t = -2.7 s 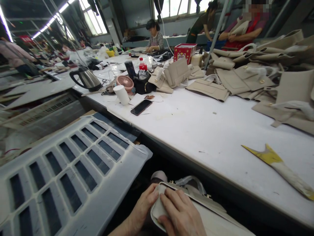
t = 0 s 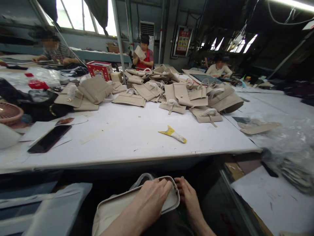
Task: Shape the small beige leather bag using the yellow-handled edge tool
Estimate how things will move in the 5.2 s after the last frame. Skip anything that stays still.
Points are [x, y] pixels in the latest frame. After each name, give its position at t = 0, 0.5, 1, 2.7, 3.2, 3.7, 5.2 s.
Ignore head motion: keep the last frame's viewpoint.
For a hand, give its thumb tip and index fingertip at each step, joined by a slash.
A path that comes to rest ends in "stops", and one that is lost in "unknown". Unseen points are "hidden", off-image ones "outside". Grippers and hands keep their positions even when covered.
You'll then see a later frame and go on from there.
small beige leather bag: [133, 208] [146, 206] [147, 202] [140, 205] [140, 200] [134, 208] [125, 220]
left hand: [161, 195]/[169, 192] [170, 178]/[172, 183] [168, 179]/[174, 184] [141, 193]/[147, 181] [153, 188]/[161, 176] [159, 198]/[162, 181] [114, 190]/[122, 192]
right hand: [181, 178]/[173, 182] [173, 187]/[172, 197] [172, 186]/[169, 193] [165, 171]/[157, 180] unknown

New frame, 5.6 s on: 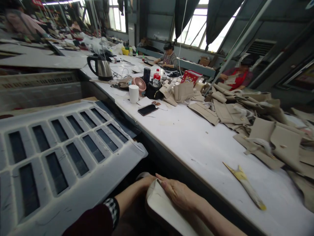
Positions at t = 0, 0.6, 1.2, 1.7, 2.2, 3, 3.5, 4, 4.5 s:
small beige leather bag: [169, 210] [186, 218] [186, 214] [180, 210] [186, 213] [186, 212] stops
left hand: [166, 172]/[163, 184] [170, 189]/[169, 187] [197, 231]/[197, 225] outside outside outside [173, 218]/[172, 217] [164, 211]/[164, 209] [164, 216]/[169, 210]
right hand: [164, 182]/[157, 175] [208, 216]/[193, 203] [225, 230]/[200, 217] [199, 209]/[190, 200] unknown

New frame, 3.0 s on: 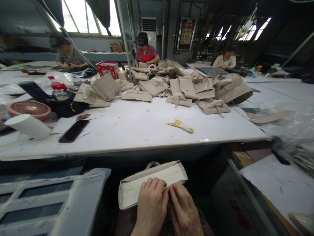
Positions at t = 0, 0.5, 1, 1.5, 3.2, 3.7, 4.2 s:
left hand: [164, 188]/[167, 192] [143, 198]/[143, 198] [135, 202]/[134, 201] [137, 204]/[137, 197] unknown
right hand: [174, 206]/[170, 189] [155, 214]/[149, 198] [157, 215]/[153, 197] [156, 212]/[152, 195] [133, 221]/[126, 209] [129, 222]/[124, 207] [183, 192]/[183, 180]

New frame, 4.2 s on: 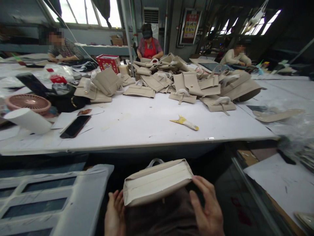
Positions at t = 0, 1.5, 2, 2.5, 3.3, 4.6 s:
small beige leather bag: [157, 182] [163, 181] [165, 179] [159, 181] [160, 180] [157, 178]
left hand: [116, 191]/[121, 184] [190, 167]/[187, 157] [199, 154]/[198, 174] [179, 179]/[178, 151] [151, 203]/[154, 197] [151, 194]/[155, 200]

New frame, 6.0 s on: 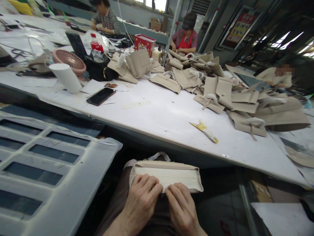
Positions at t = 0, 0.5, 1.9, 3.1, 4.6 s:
left hand: [160, 188]/[160, 194] [158, 186]/[160, 193] [163, 180]/[172, 168] [161, 186]/[173, 184] [162, 187]/[160, 190]
right hand: [173, 200]/[165, 193] [167, 191]/[164, 199] [171, 182]/[164, 208] [169, 190]/[164, 214] [183, 190]/[179, 184]

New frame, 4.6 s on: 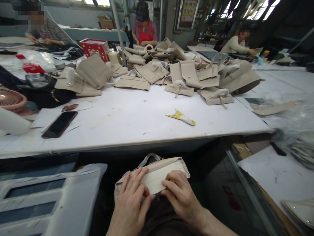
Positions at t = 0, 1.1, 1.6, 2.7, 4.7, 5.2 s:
small beige leather bag: [153, 177] [152, 175] [155, 175] [160, 174] [163, 173] [164, 171]
yellow-handled edge tool: [182, 117] [182, 117] [182, 117] [182, 117] [206, 186] hidden
left hand: [149, 194]/[148, 198] [147, 189]/[146, 191] [145, 188]/[145, 172] [176, 183]/[174, 153] [194, 168]/[194, 171] [200, 155]/[197, 176]
right hand: [168, 188]/[163, 184] [165, 210]/[156, 193] [163, 204]/[153, 191] [188, 122]/[189, 116] [195, 174]/[191, 179] unknown

